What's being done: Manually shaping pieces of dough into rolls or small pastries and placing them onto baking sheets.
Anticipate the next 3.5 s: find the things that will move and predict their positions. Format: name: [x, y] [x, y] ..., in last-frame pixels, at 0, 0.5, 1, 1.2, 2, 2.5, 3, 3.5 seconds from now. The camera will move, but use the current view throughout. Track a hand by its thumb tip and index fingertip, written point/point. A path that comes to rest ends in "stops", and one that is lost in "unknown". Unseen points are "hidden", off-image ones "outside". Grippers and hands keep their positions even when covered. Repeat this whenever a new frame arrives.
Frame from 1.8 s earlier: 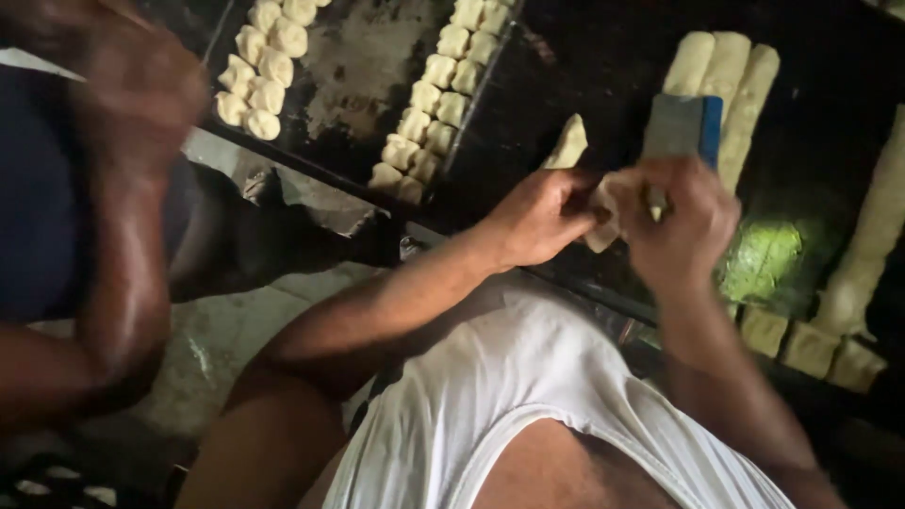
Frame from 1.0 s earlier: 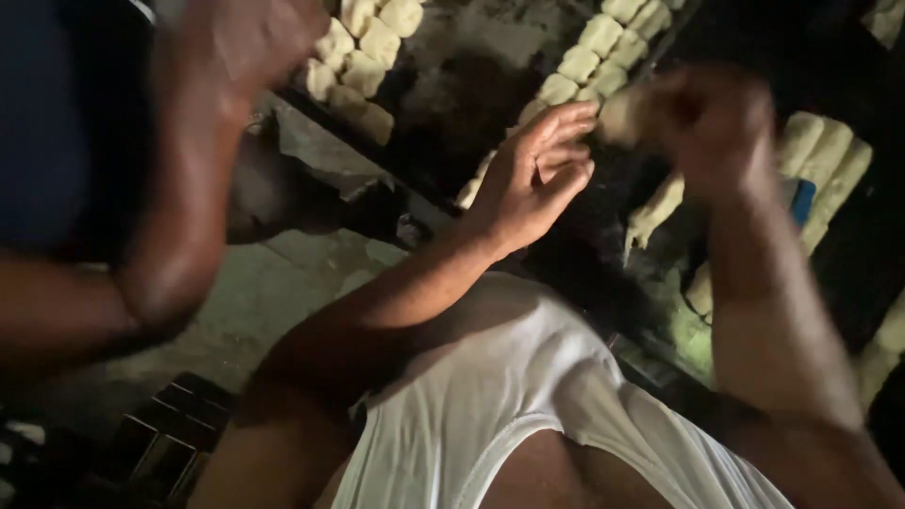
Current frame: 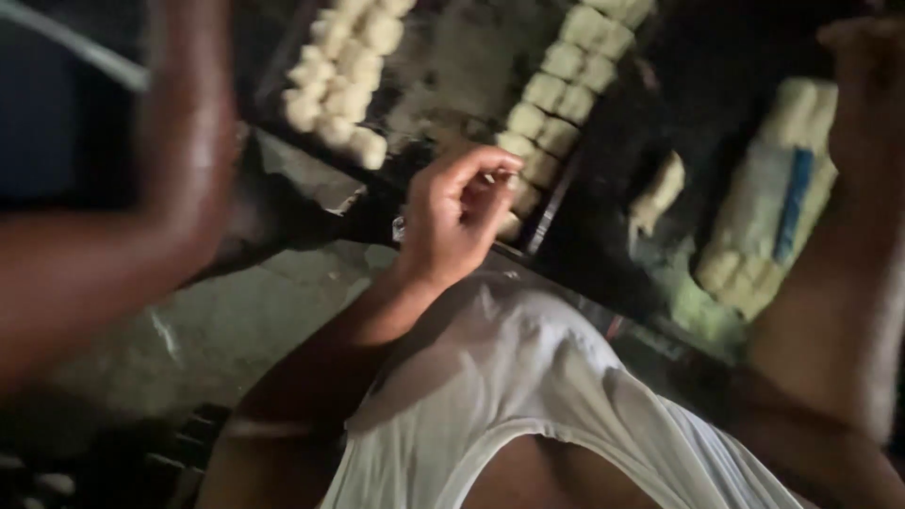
small dough piece: hidden hidden [667, 312] [631, 292] [621, 263] [599, 173] [588, 159] [562, 198]
left hand: [511, 178]/[515, 165] [641, 265]/[647, 256] [636, 303]/[641, 287] [603, 254]/[608, 252] [600, 271]/[620, 245] [599, 179]/[602, 145] [589, 168]/[596, 139] [570, 201]/[575, 172]
right hand: [844, 70]/[828, 58] [799, 382]/[808, 367] [658, 310]/[665, 283] [594, 310]/[629, 280] [591, 278]/[629, 262] [581, 245]/[596, 227] [590, 249]/[579, 245] [588, 225]/[594, 223]

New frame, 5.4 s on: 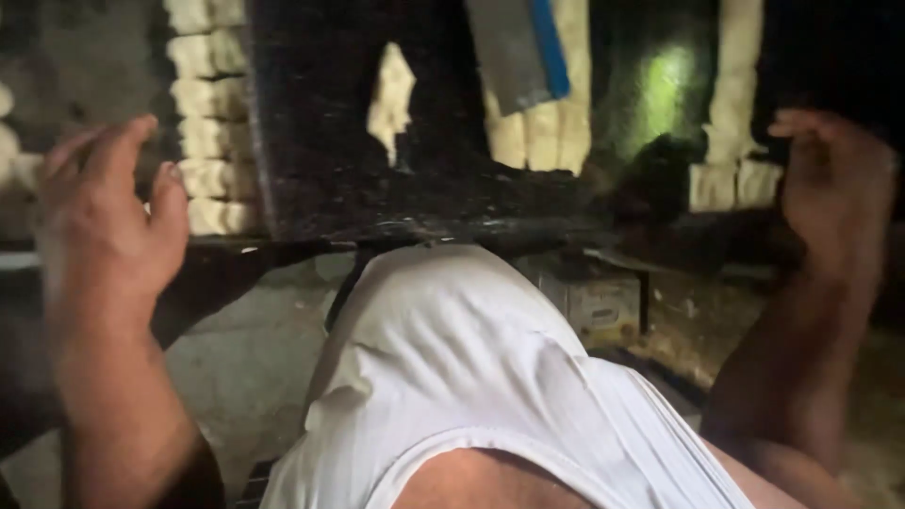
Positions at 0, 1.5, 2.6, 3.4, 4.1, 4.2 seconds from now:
small dough piece: [759, 184] [422, 184] [439, 137] [438, 154] stops
left hand: [189, 174]/[171, 133] [453, 192]/[431, 187] [423, 173]/[406, 171] [429, 159]/[427, 138] [214, 164]/[177, 132] [172, 181]/[131, 152]
right hand: [811, 131]/[796, 121] [478, 155]/[475, 132] [474, 126]/[468, 100] [464, 171]/[462, 166] [437, 149]/[427, 123] [437, 155]/[427, 127]

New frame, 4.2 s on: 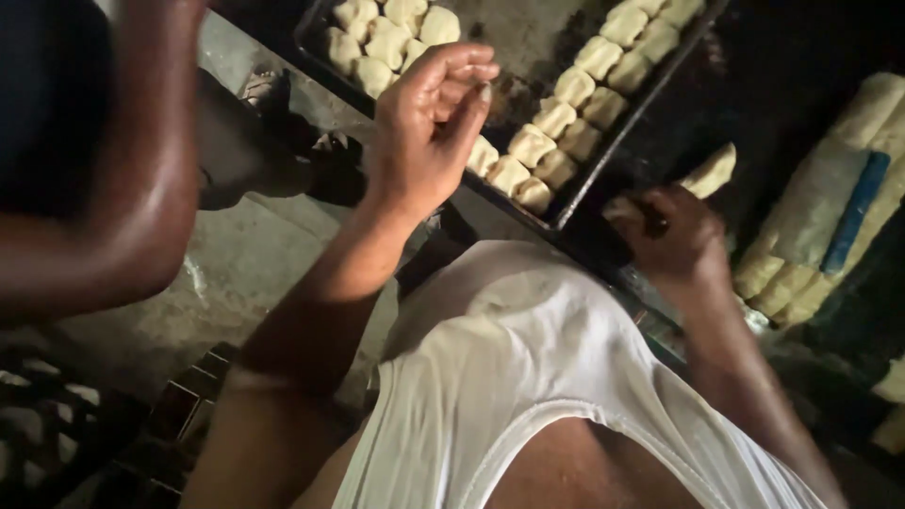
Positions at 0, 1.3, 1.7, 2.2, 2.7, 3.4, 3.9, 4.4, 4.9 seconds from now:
small dough piece: [622, 213] hidden hidden [469, 127] stops
small dough piece: [892, 430] hidden [858, 448] [784, 351] [685, 286] [718, 350] [637, 245] [630, 240] [581, 217]
tiny dough scrap: hidden hidden hidden hidden hidden [640, 256] [694, 251] stops
left hand: [489, 96]/[489, 55] [477, 125]/[493, 126] [620, 169]/[647, 148] [718, 347]/[722, 326] [647, 247]/[660, 260] [617, 245]/[598, 239] [608, 243]/[595, 217] [616, 229]/[629, 217] [555, 172]/[557, 93]
right hand: [639, 217]/[647, 191] [750, 336]/[748, 325] [866, 465]/[879, 453] [745, 347]/[750, 310] [631, 294]/[660, 287] [721, 329]/[720, 308] [645, 235]/[657, 215] [635, 244]/[654, 233] [619, 204]/[621, 188]

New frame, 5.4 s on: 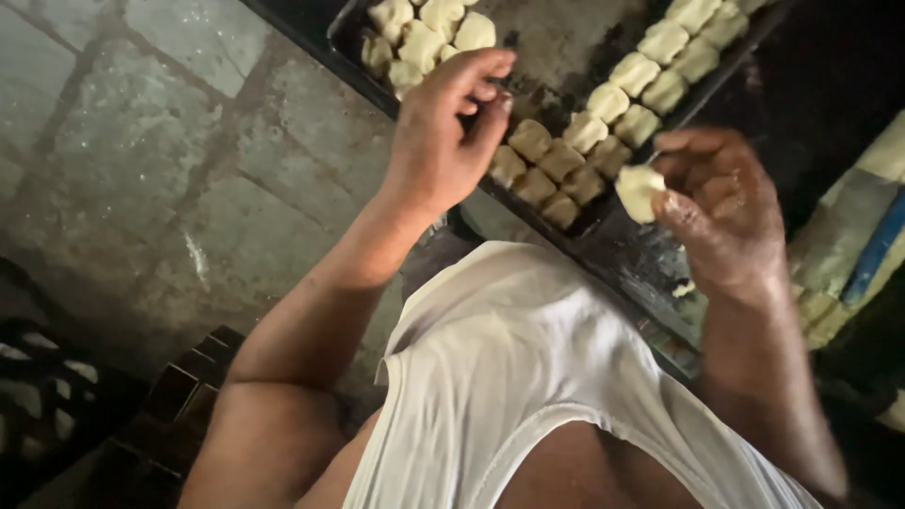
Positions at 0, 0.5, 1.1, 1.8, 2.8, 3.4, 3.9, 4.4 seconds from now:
dough scraper with blue handle: [851, 238] [851, 238] [836, 222] [809, 132] stops
small dough piece: [639, 191] [557, 124] [565, 124] [574, 123] stops
long dough strip: [870, 287] [870, 287] [870, 287] outside outside outside outside outside
left hand: [503, 97]/[504, 49] [557, 117]/[556, 95] [564, 96]/[555, 72] [698, 249]/[709, 218] [787, 386]/[758, 374] [776, 364]/[749, 359] [752, 344]/[729, 339] [743, 332]/[723, 327]
right hand: [640, 197]/[651, 154] [700, 167]/[701, 163] [789, 222]/[898, 209] [815, 185]/[856, 176] [854, 427]/[854, 419] [827, 410]/[828, 389] [788, 391]/[795, 371] [750, 371]/[767, 350]

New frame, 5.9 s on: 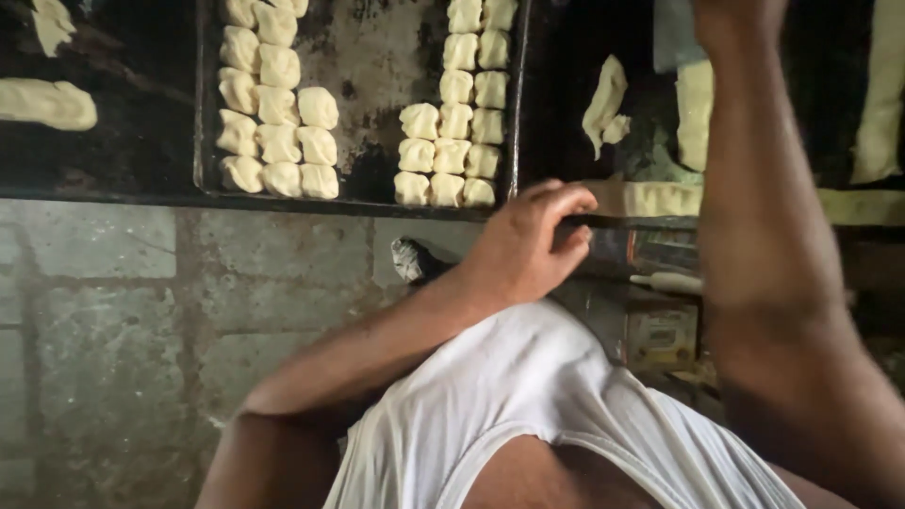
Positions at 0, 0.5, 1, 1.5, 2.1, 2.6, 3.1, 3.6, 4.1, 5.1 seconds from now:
dough scraper with blue handle: [682, 31] [694, 206] [861, 217] outside outside outside outside [832, 134] stops
small dough piece: hidden [595, 195] [595, 195] [595, 195] [595, 195] [595, 195] [598, 192] [583, 164] [573, 103] [611, 153]
left hand: [584, 230]/[585, 203] [586, 232]/[582, 166] [584, 218]/[589, 161] [609, 192]/[612, 155] [616, 182]/[608, 155] [617, 181]/[616, 152] [628, 181]/[638, 145] [596, 186]/[592, 170] [581, 126]/[569, 90] [625, 150]/[637, 147]
right hand: [725, 13]/outside [699, 201]/[724, 177] [832, 202]/[851, 195] outside outside outside [883, 111]/[902, 84] [632, 194]/[625, 161] [627, 172]/[622, 161] [628, 184]/[653, 152]

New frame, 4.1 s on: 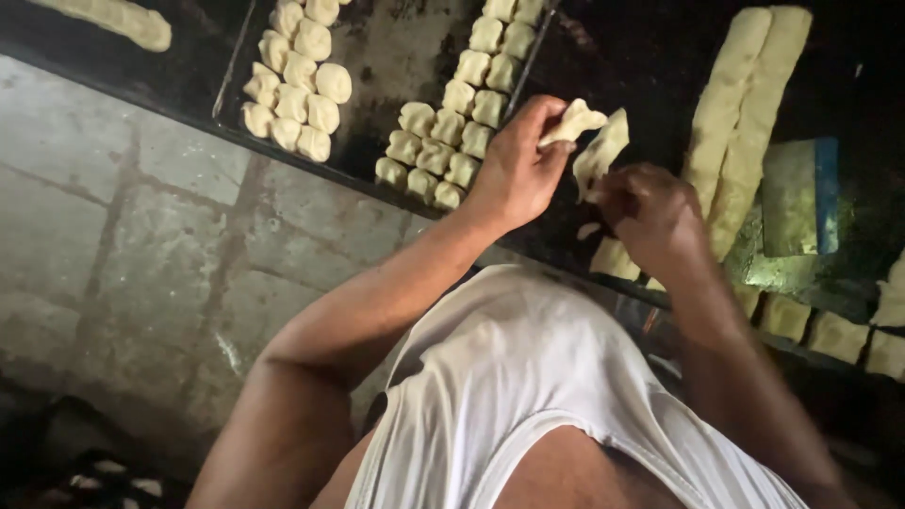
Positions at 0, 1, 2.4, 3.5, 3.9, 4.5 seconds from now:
small dough piece: [571, 123] [598, 179] [594, 192] [476, 95] [462, 99] hidden
small dough piece: [694, 263] [694, 263] [694, 263] [694, 263] [681, 263] [661, 264]
left hand: [569, 140]/[565, 104] [603, 173]/[616, 175] [588, 204]/[589, 190] [411, 109]/[397, 70] [461, 95]/[458, 78] [481, 98]/[476, 68]
right hand: [604, 198]/[602, 186] [600, 206]/[626, 179] [611, 178]/[601, 170] [474, 105]/[482, 82] [600, 161]/[598, 157] [638, 257]/[650, 249]

